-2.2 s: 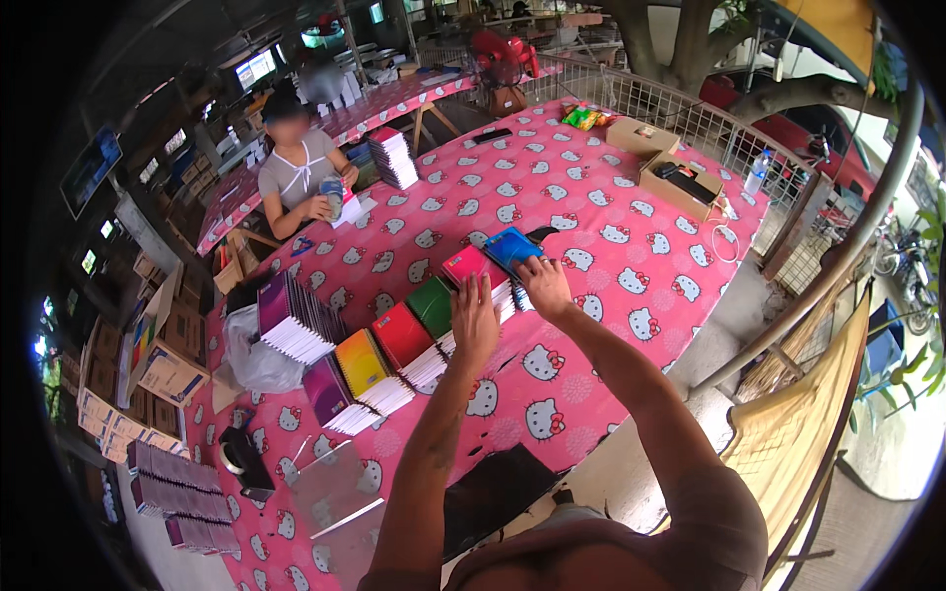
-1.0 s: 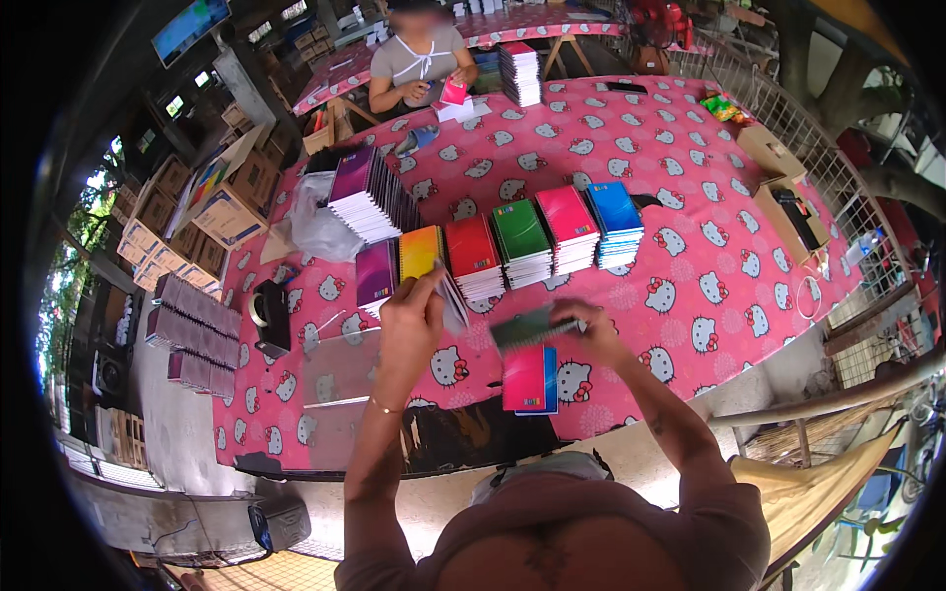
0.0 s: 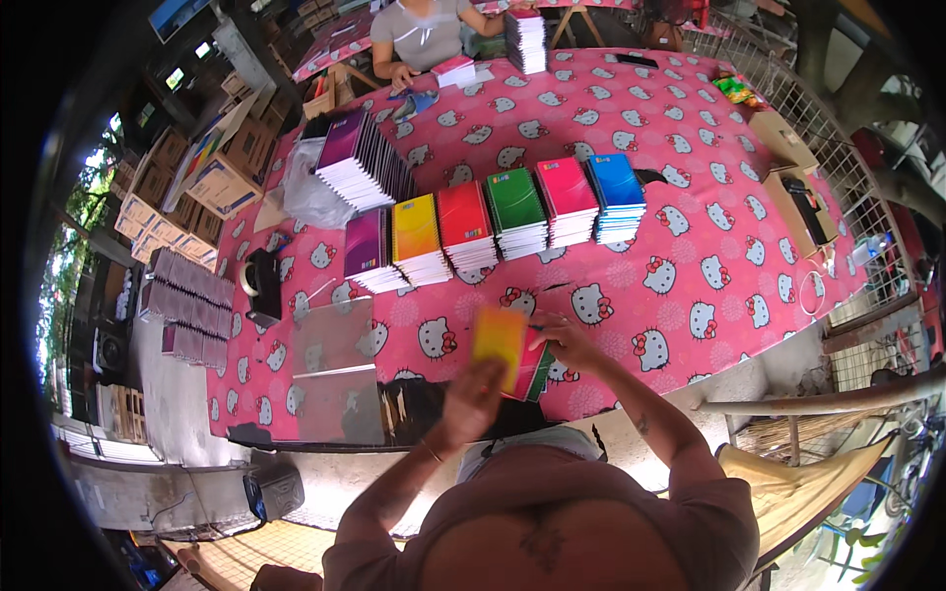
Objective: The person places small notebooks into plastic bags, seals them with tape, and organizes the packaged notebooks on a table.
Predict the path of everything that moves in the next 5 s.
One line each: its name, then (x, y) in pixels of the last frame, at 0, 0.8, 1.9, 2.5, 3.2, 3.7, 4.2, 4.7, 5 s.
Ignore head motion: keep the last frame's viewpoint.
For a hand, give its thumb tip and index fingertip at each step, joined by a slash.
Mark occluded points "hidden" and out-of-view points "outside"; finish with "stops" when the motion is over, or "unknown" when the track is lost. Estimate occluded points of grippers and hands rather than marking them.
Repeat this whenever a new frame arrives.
stack of small spiral notebooks: hidden hidden (517, 364) (495, 357) (308, 397) (310, 396) (296, 410) (305, 403) (306, 402)
yellow notebook: (498, 346) (508, 390) (508, 390) hidden hidden hidden hidden hidden hidden
blue notebook: (615, 180) (622, 184) (531, 346) hidden hidden hidden hidden hidden hidden
green notebook: (514, 198) (525, 199) (504, 357) hidden hidden hidden hidden hidden hidden
purple notebook: (367, 241) (367, 241) (375, 232) (493, 348) hidden hidden hidden hidden hidden
left hand: (497, 386)/(498, 359) (506, 218)/(515, 202) (385, 279)/(389, 252) (481, 356)/(479, 340) (347, 407)/(322, 369) (353, 410)/(332, 366) (308, 415)/(296, 392) (327, 414)/(305, 381) (351, 410)/(325, 377)
right hand: (549, 340)/(537, 337) (643, 195)/(661, 187) (551, 358)/(560, 343) (505, 353)/(516, 338) (346, 411)/(355, 352) (338, 411)/(345, 355) (340, 413)/(345, 362) (337, 412)/(343, 360) (334, 414)/(336, 366)

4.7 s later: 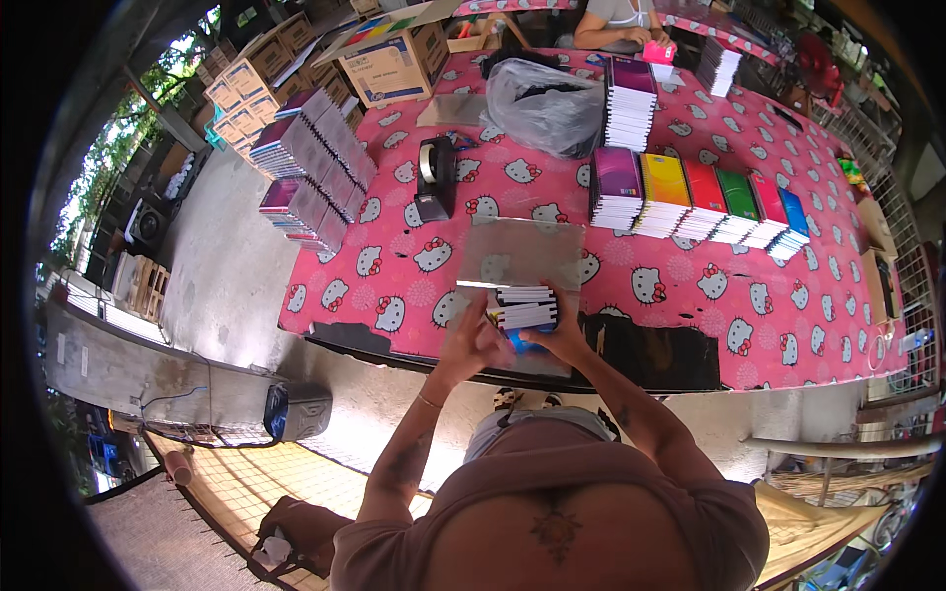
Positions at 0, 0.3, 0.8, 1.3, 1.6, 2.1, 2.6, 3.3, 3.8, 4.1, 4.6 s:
stack of small spiral notebooks: (525, 312) (523, 310) (526, 307) (514, 287) (521, 275) stops
clear plastic wrapper: (517, 281) (517, 281) (517, 281) (517, 281) (517, 281) (517, 289) (517, 286) (522, 265) (526, 259) (525, 263) (522, 265)
left hand: (496, 337)/(487, 291) (525, 339)/(507, 294) (532, 330)/(507, 274) (508, 273)/(492, 272) (513, 260)/(491, 276) (488, 315)/(473, 314) (464, 325)/(470, 317) (522, 228)/(520, 227) (529, 236)/(533, 227) (517, 274)/(520, 266) (531, 237)/(528, 231)
right hand: (519, 336)/(541, 281) (515, 337)/(535, 285) (525, 340)/(537, 285) (545, 298)/(549, 284) (549, 278)/(549, 284) (550, 336)/(550, 329) (543, 343)/(545, 338) (492, 319)/(501, 287) (508, 316)/(505, 287) stops

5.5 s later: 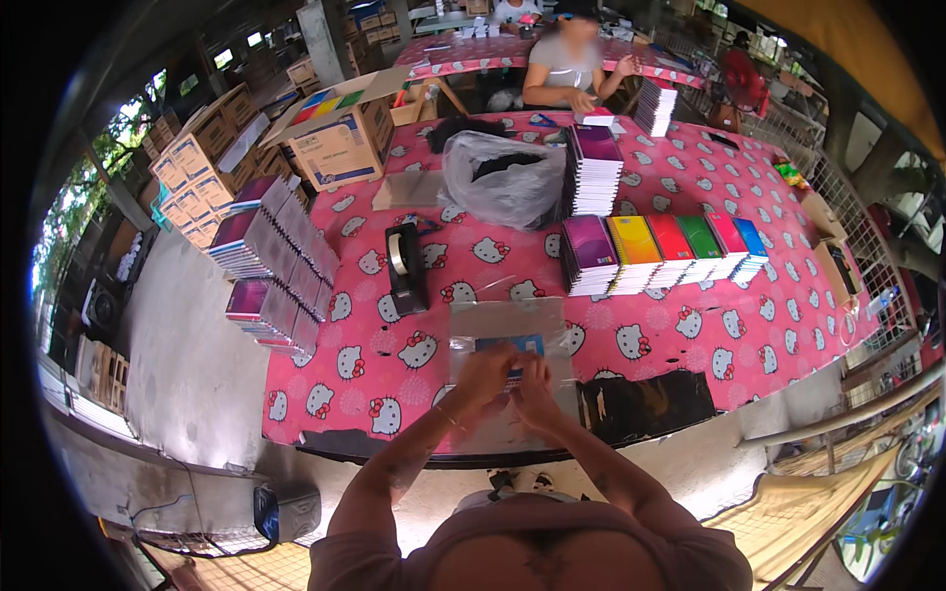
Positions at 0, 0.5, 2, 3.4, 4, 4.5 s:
left hand: (506, 368)/(511, 354) (472, 369)/(465, 351) (509, 372)/(492, 368) (416, 317)/(417, 308) (486, 336)/(492, 331) (503, 331)/(496, 298)
right hand: (507, 390)/(514, 354) (527, 387)/(524, 358) (515, 373)/(514, 351) (493, 362)/(489, 337) (529, 365)/(537, 332) (524, 342)/(518, 318)

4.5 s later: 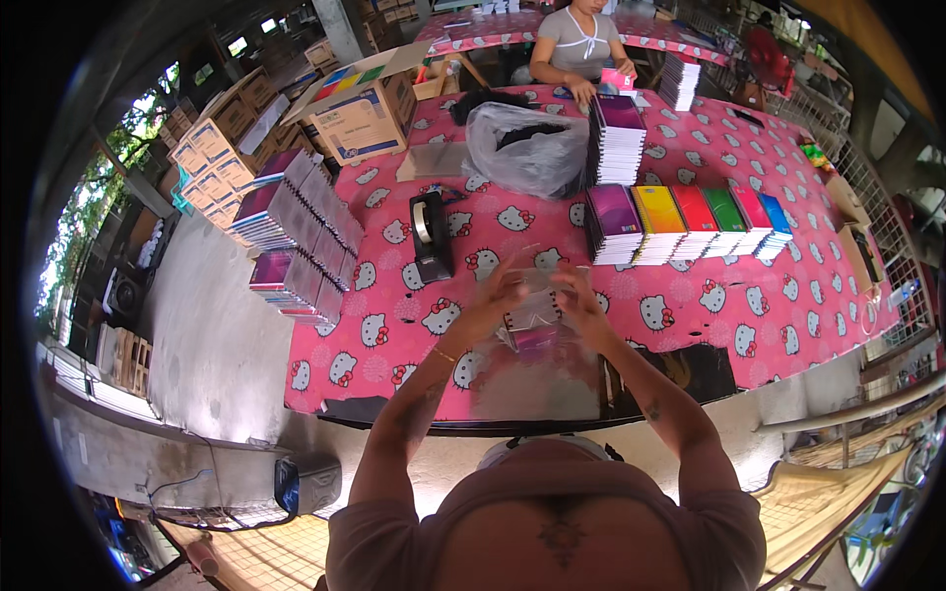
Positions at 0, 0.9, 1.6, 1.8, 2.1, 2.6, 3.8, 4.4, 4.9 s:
stack of small spiral notebooks: (535, 316) (530, 325) (527, 330) (523, 331) (525, 329) (532, 330) (548, 336) (545, 351) (514, 340)
clear plastic wrapper: (535, 310) (529, 319) (528, 327) (524, 328) (525, 326) (532, 328) (548, 333) (546, 348) (514, 337)
left hand: (529, 296)/(523, 263) (525, 307)/(521, 291) (426, 259)/(427, 257) (412, 281)/(413, 279) (512, 290)/(511, 283) (526, 295)/(522, 284) (426, 261)/(422, 262) (440, 288)/(439, 282) (509, 312)/(516, 300)
right hand: (550, 307)/(545, 284) (541, 310)/(540, 284) (536, 314)/(542, 290) (529, 314)/(536, 287) (536, 315)/(543, 286) (538, 311)/(546, 284) (536, 326)/(534, 303) (523, 343)/(521, 327) (516, 340)/(516, 310)

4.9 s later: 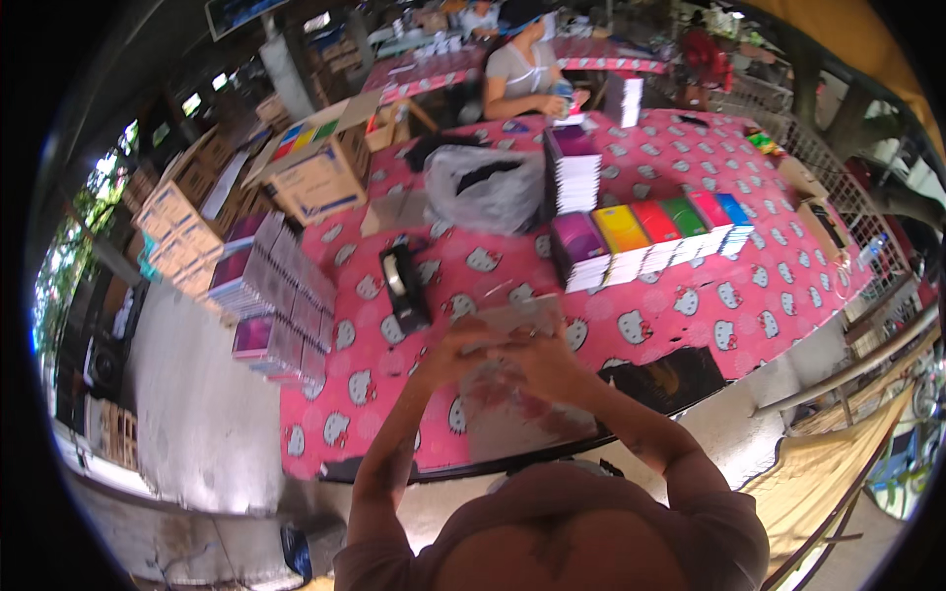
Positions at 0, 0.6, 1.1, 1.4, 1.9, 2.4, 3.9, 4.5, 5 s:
stack of small spiral notebooks: (503, 378) (537, 364) (538, 360) (545, 366) (541, 371) (544, 370) (533, 360) (527, 364) (526, 365)
clear plastic wrapper: (503, 375) (538, 359) (539, 355) (546, 363) (541, 368) (545, 367) (533, 360) (527, 364) (526, 365)
left hand: (493, 352)/(498, 339) (526, 345)/(533, 324) (505, 348)/(505, 323) (513, 371)/(516, 340) (519, 339)/(515, 338) (522, 354)/(514, 338) (393, 309)/(389, 308) (398, 302)/(395, 302) (420, 321)/(416, 322)
right hand: (505, 378)/(501, 349) (539, 383)/(525, 355) (528, 347)/(516, 330) (536, 367)/(526, 352) (531, 358)/(531, 339) (526, 362)/(519, 332) (528, 345)/(529, 330) stops

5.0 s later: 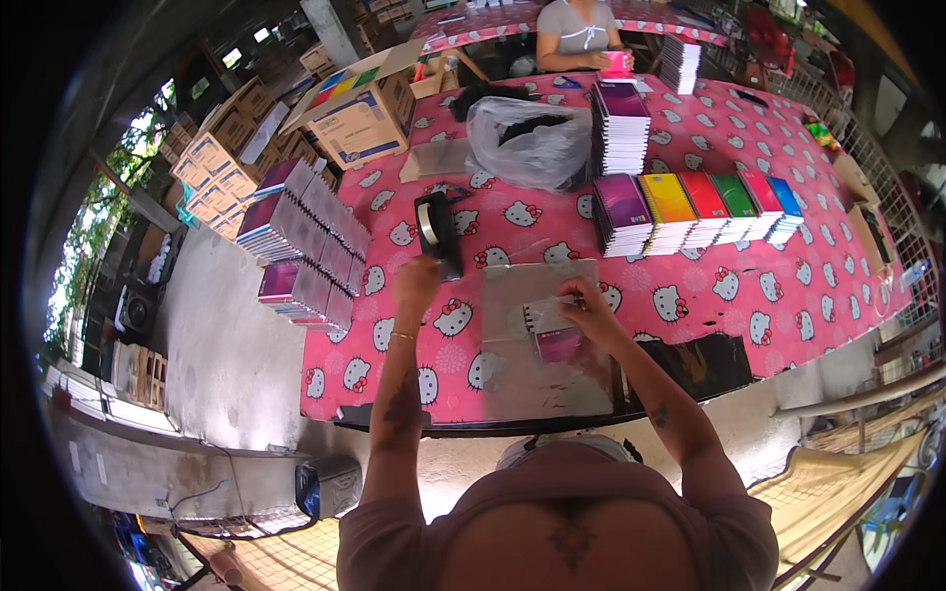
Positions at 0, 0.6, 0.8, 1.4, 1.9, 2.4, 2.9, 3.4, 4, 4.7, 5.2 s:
stack of small spiral notebooks: (554, 328) (551, 326) (543, 328) (276, 277) (337, 253) stops
clear plastic wrapper: (554, 328) (551, 326) (543, 328) (276, 277) (337, 253) stops
blue notebook: (785, 198) (785, 198) (785, 198) (785, 198) (785, 198) (817, 225) (807, 308) (807, 308) (807, 308) (807, 308) hidden
pink notebook: (760, 192) (760, 192) (760, 192) (760, 192) (760, 192) (763, 189) (727, 315) (744, 322) hidden hidden hidden
green notebook: (733, 197) (733, 197) (733, 197) (733, 197) (733, 197) (733, 197) (733, 197) (749, 319) (758, 320) hidden hidden
red notebook: (702, 195) (702, 195) (702, 195) (702, 195) (702, 195) (702, 195) (702, 195) (746, 277) (742, 310) hidden hidden
pink notebook: hidden hidden hidden hidden hidden hidden (758, 197) (758, 197) (767, 257) (752, 321) hidden
yellow notebook: (665, 197) (665, 197) (665, 197) (665, 197) (665, 197) (665, 197) (665, 197) (665, 197) (694, 206) (735, 320) hidden
yellow notebook: hidden hidden hidden hidden hidden hidden hidden hidden hidden (673, 195) (742, 313)
red notebook: hidden hidden hidden hidden hidden hidden hidden (722, 197) (722, 197) (726, 193) (768, 314)
left hand: (455, 270)/(451, 270) (531, 292)/(533, 292) (535, 347)/(525, 314) (259, 276)/(280, 297) (392, 262)/(392, 261) (766, 212)/(770, 202) (730, 280)/(720, 268) (736, 309)/(743, 299) (698, 223)/(695, 208) (666, 220)/(663, 191) (729, 341)/(739, 324)
right hand: (563, 309)/(564, 294) (568, 304)/(568, 281) (586, 301)/(571, 280) (586, 313)/(581, 302) (761, 284)/(771, 269) (805, 258)/(805, 244) (748, 261)/(741, 246) (755, 307)/(749, 298) (779, 264)/(778, 252) (721, 229)/(715, 210) (762, 326)/(762, 318)

